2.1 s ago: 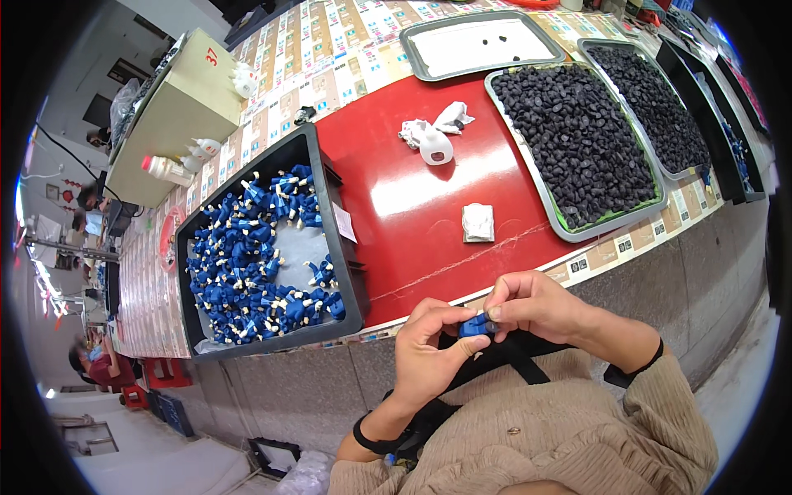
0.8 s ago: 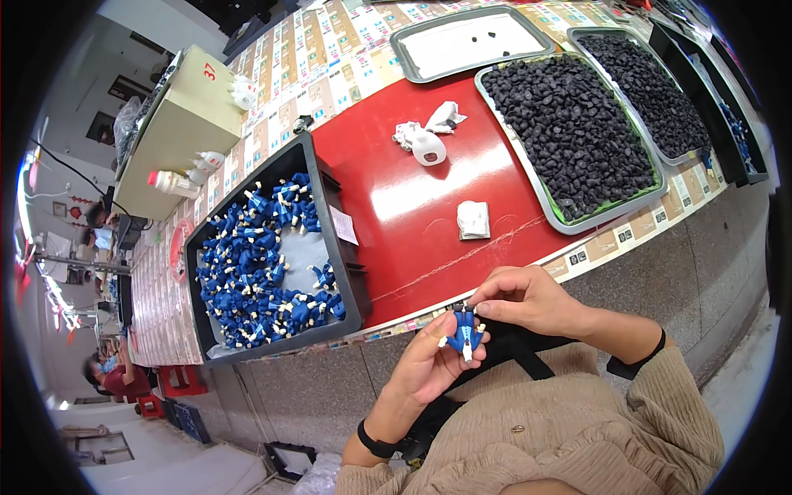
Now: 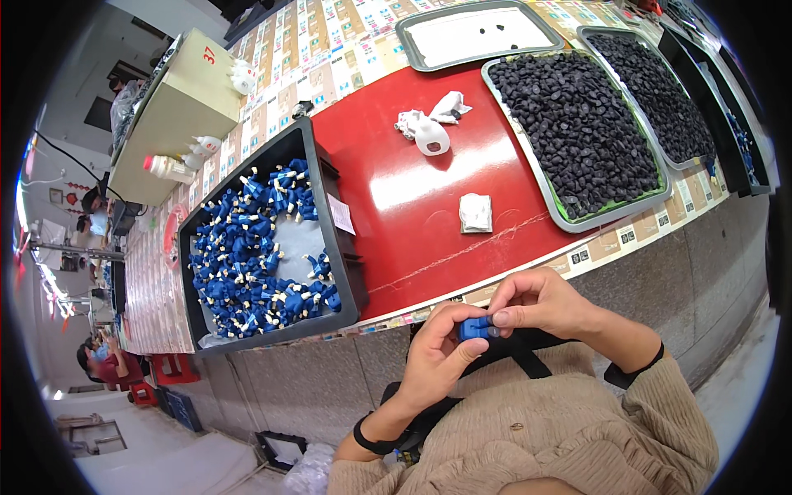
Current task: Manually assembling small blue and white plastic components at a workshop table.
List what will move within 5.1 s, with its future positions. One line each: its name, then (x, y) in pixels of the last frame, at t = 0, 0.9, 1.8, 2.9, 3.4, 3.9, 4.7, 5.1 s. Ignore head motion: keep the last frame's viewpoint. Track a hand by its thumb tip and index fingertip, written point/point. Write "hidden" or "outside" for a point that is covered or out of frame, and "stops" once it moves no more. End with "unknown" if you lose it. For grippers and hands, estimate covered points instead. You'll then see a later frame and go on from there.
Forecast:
blue and white plastic figurine body: (473, 328) (485, 349) (492, 343) (502, 349) (502, 350) (495, 349) (493, 340) (498, 338)
small dark gray plastic shoe piece: (493, 322) (501, 340) (514, 332) (516, 341) (517, 342) (514, 340) (515, 329) (518, 326)
left hand: (484, 339)/(482, 314) (489, 342)/(489, 339) (501, 361)/(498, 331) (510, 358)/(502, 339) (510, 359)/(503, 339) (504, 363)/(501, 335) (507, 353)/(505, 321) (514, 356)/(506, 323)
right hand: (498, 317)/(493, 314) (506, 337)/(506, 335) (517, 323)/(518, 322) (513, 337)/(520, 336) (512, 338)/(517, 338) (517, 339)/(516, 335) (519, 326)/(515, 323) (524, 331)/(516, 317)

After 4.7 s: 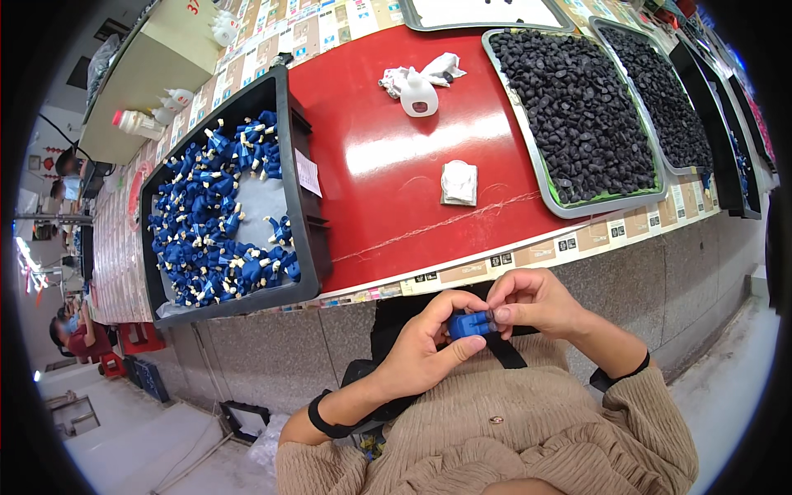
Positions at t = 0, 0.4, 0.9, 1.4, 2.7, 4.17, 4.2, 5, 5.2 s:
blue and white plastic figurine body: (469, 325) (475, 324) (476, 321) (474, 320) (483, 308) (471, 328) (471, 329) (458, 322) (449, 309)
small dark gray plastic shoe piece: (493, 316) (498, 313) (495, 319) (493, 318) (502, 294) hidden hidden hidden (509, 271)
left hand: (483, 342)/(483, 306) (490, 346)/(484, 309) (481, 333)/(487, 310) (480, 326)/(483, 309) (486, 325)/(485, 295) (485, 331)/(491, 338) (485, 333)/(491, 341) (466, 329)/(481, 325) (459, 311)/(472, 305)
right hand: (498, 313)/(493, 309) (504, 320)/(495, 303) (501, 328)/(497, 311) (499, 325)/(497, 312) (511, 290)/(497, 287) (489, 335)/(502, 320) (488, 338)/(504, 322) (491, 310)/(483, 311) (504, 287)/(499, 264)

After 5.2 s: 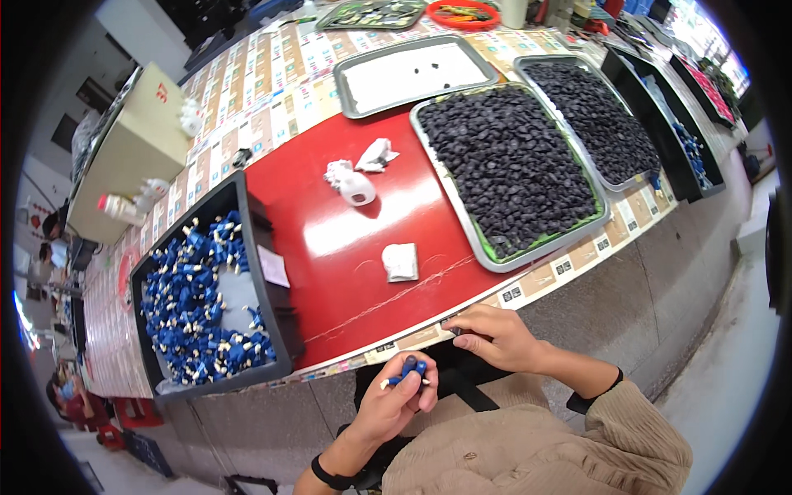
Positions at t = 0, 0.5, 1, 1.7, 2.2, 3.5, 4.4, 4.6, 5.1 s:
blue and white plastic figurine body: (407, 371) (403, 377) (411, 366) (412, 363) (405, 363) (406, 362) (407, 359) (414, 356) (420, 358)
small dark gray plastic shoe piece: (455, 330) (465, 288) (472, 284) stops
small dark gray plastic shoe piece: hidden hidden hidden hidden hidden (468, 323) (441, 346) (443, 345) (439, 352)
left hand: (415, 372)/(429, 364) (409, 379)/(424, 369) (421, 370)/(429, 353) (420, 371)/(429, 353) (415, 371)/(420, 353) (415, 364)/(422, 344) (416, 363)/(421, 338) (420, 364)/(425, 337) (425, 369)/(428, 338)
right hand: (456, 344)/(449, 324) (471, 297)/(465, 273) (537, 262)/(533, 249) (612, 149)/(608, 143) (595, 148)/(592, 141) (473, 314)/(458, 318) (452, 342)/(436, 337) (453, 342)/(439, 335) (448, 358)/(444, 336)

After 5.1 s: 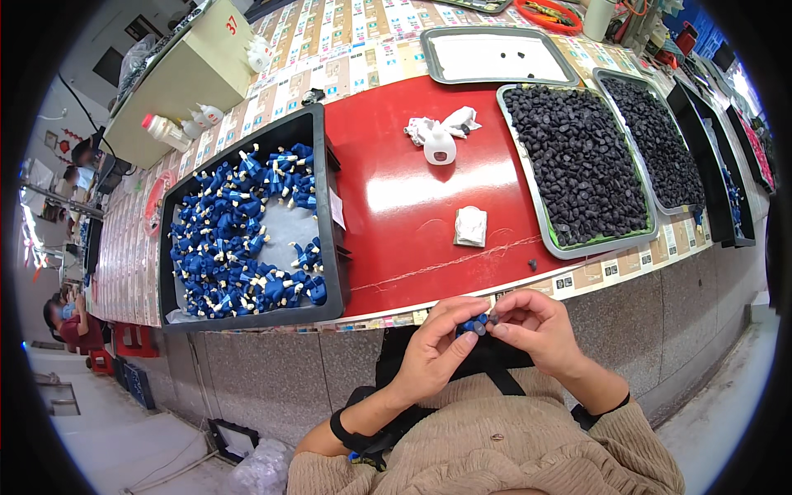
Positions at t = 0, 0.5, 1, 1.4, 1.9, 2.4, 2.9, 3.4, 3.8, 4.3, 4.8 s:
blue and white plastic figurine body: (473, 325) (469, 324) (474, 326) (475, 328) (479, 334) (482, 341) (484, 351) (481, 348) (479, 349) (464, 336) (451, 324)
small dark gray plastic shoe piece: (491, 323) (491, 319) (492, 321) (489, 322) (494, 329) (496, 334) (499, 346) (498, 342) (494, 343) (515, 306) (510, 280)
left hand: (475, 337)/(485, 306) (473, 335)/(482, 306) (474, 337)/(483, 309) (474, 339)/(484, 309) (474, 344)/(487, 318) (477, 351)/(492, 323) (480, 362)/(489, 340) (480, 361)/(489, 338) (476, 363)/(485, 340) (467, 350)/(469, 324) (445, 333)/(462, 306)
right hand: (498, 330)/(499, 308) (496, 327)/(497, 309) (496, 332)/(495, 313) (493, 335)/(494, 317) (501, 337)/(498, 323) (504, 341)/(501, 329) (511, 347)/(508, 339) (504, 345)/(501, 335) (502, 344)/(499, 335) (523, 305)/(517, 299) (518, 282)/(512, 273)

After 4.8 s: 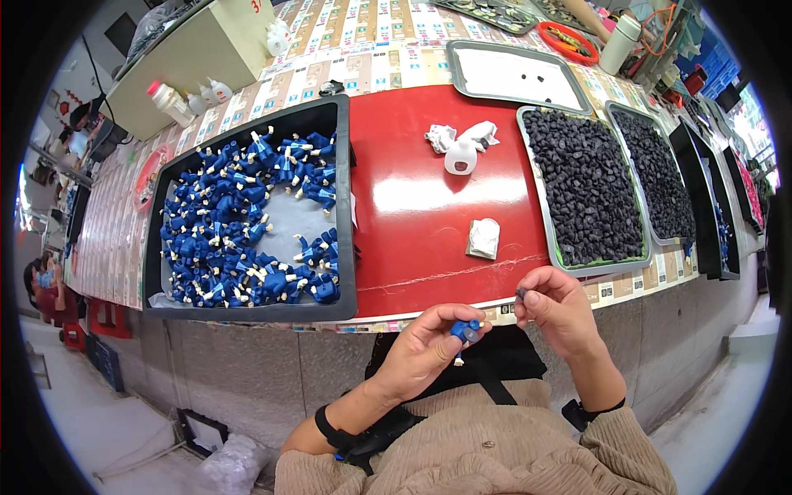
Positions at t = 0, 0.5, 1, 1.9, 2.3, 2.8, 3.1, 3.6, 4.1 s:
small dark gray plastic shoe piece: (521, 293) (516, 285) (519, 278) (504, 312) (488, 326) (481, 327) (486, 328) (512, 258) (492, 225)
left hand: (458, 341)/(474, 315) (453, 337)/(472, 313) (452, 336)/(471, 313) (456, 331)/(471, 316) (482, 337)/(482, 322) (482, 335)/(478, 326) (482, 336)/(479, 330) (463, 325)/(479, 308) (449, 332)/(459, 310)
right hand: (529, 296)/(523, 287) (528, 281)/(519, 280) (532, 275)/(517, 266) (511, 316)/(514, 298) (496, 331)/(503, 317) (489, 335)/(491, 319) (491, 337)/(487, 320) (517, 268)/(515, 253) (504, 230)/(498, 220)

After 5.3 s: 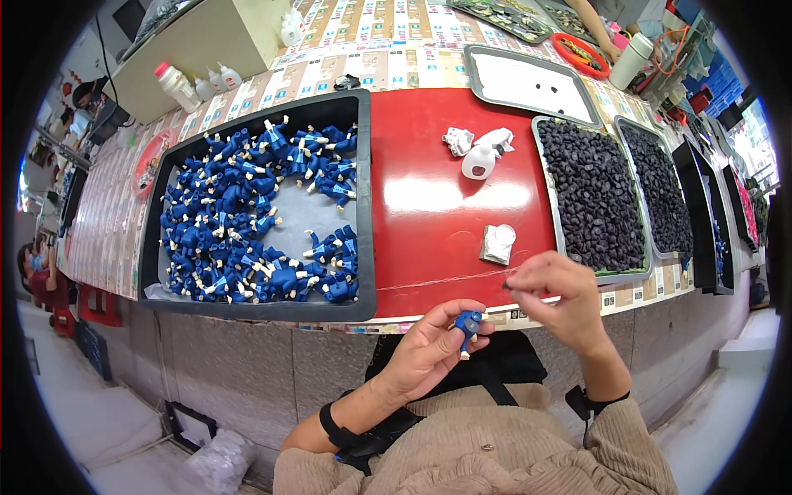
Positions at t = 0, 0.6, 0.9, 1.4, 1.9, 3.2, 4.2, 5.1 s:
blue and white plastic figurine body: (468, 324) (479, 325) (481, 328) (486, 349) (488, 338) (502, 356) (512, 332) (729, 276)
small dark gray plastic shoe piece: (507, 285) (493, 317) (494, 320) (505, 343) (503, 330) (519, 347) (525, 325) hidden
left hand: (459, 328)/(478, 306) (475, 333)/(488, 305) (478, 340)/(488, 311) (487, 365)/(494, 334) (487, 348)/(495, 322) (502, 371)/(508, 340) (514, 345)/(512, 319) (436, 352)/(440, 300)
right hand: (518, 295)/(514, 282) (507, 326)/(504, 314) (508, 328)/(505, 318) (510, 347)/(509, 343) (512, 335)/(512, 327) (522, 348)/(520, 342) (518, 345)/(518, 317) (725, 277)/(733, 271)

